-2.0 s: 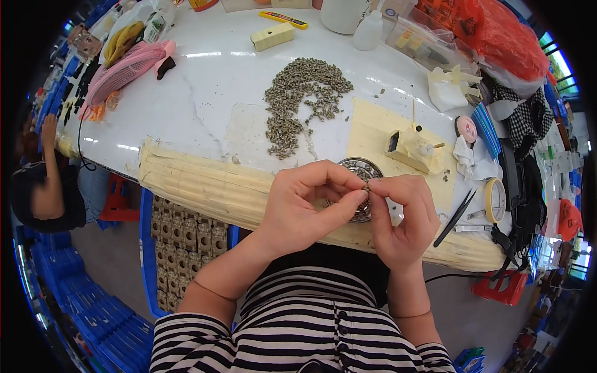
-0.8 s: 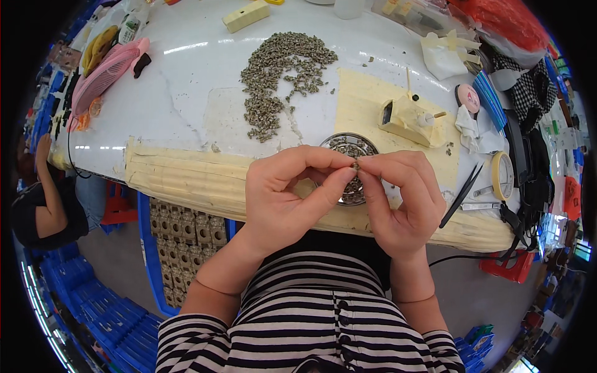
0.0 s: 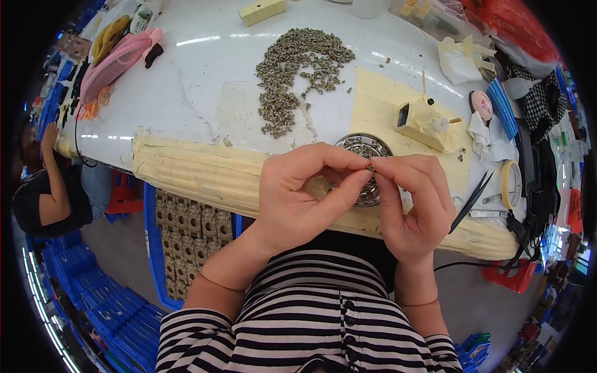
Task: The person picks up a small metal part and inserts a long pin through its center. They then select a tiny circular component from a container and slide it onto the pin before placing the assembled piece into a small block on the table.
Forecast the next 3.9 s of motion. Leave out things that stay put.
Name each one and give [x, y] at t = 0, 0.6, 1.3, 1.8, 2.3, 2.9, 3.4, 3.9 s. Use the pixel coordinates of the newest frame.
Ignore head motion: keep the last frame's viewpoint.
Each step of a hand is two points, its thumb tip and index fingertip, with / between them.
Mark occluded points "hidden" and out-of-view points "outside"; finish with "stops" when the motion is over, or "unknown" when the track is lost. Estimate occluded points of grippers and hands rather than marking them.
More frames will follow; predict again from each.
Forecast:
long pin with tan handle: [451, 121] [451, 121] [451, 121] [451, 121] [451, 121] [451, 121] [427, 168] [405, 169]
right hand: [373, 174]/[379, 161] [377, 176]/[380, 164] [379, 175]/[382, 160] [373, 178]/[376, 171] [376, 177]/[381, 168] [456, 125]/[463, 120] [437, 169]/[435, 154] [426, 169]/[412, 155]

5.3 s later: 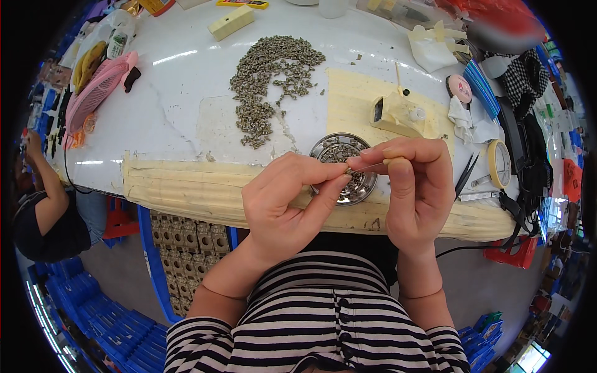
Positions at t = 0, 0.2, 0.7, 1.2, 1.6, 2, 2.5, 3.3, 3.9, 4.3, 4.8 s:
long pin with tan handle: [380, 163] [382, 162] [380, 161] [381, 162] [433, 145] [431, 112] stops
right hand: [393, 161]/[387, 149] [397, 158]/[389, 147] [393, 158]/[388, 147] [393, 159]/[390, 148] [448, 144]/[443, 134] [441, 110]/[446, 111] [355, 179]/[358, 176] [356, 179]/[364, 176] [346, 186]/[345, 171] [356, 184]/[353, 172] [353, 174]/[359, 167]

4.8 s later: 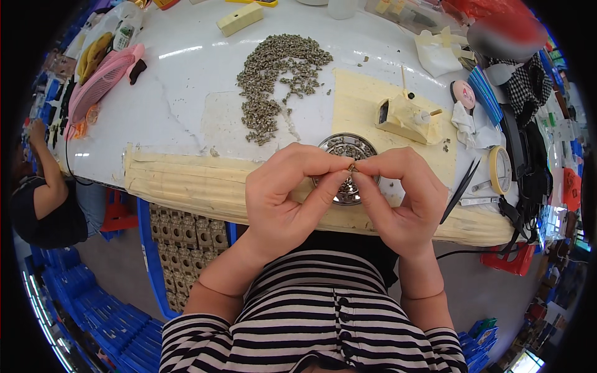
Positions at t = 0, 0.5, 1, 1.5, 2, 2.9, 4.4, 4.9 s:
small metal part: [353, 167] [351, 167] [360, 167] [364, 177] [365, 186] [361, 187] [355, 171] [353, 171]
left hand: [339, 176]/[341, 162] [339, 175]/[340, 160] [344, 173]/[351, 159] [349, 183]/[359, 168] [350, 185]/[359, 177] [347, 191]/[353, 179] [340, 183]/[343, 170] [337, 179]/[342, 170]
right hand: [357, 174]/[363, 167] [357, 171]/[362, 165] [365, 173]/[370, 168] [370, 183]/[374, 177] [371, 191]/[374, 187] [364, 192]/[366, 187] [360, 178]/[364, 165] [359, 180]/[361, 167]

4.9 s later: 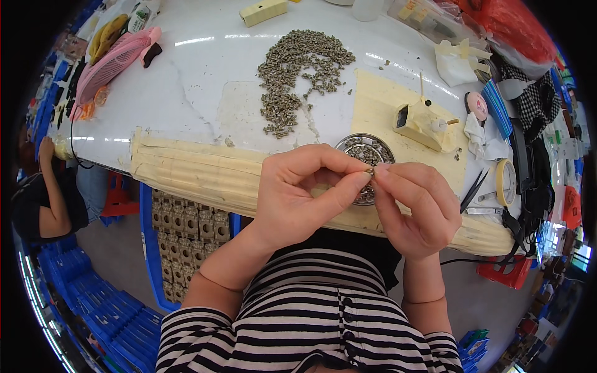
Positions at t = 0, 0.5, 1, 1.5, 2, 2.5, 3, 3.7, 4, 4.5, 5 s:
left hand: [355, 178]/[361, 170] [358, 178]/[363, 170] [363, 189]/[366, 183] [363, 188]/[365, 181] [356, 177]/[358, 173] [351, 172]/[356, 164] [351, 169]/[357, 163] [362, 179]/[363, 173] [363, 183]/[365, 177] [365, 187]/[368, 179] [359, 176]/[362, 165]
right hand: [375, 182]/[380, 169] [376, 178]/[380, 163] [379, 187]/[383, 173] [379, 183]/[381, 171] [369, 184]/[375, 168] [365, 185]/[368, 160] [367, 185]/[368, 165] [376, 178]/[381, 165] [380, 175]/[383, 167] [385, 178]/[389, 171] [377, 178]/[382, 166]

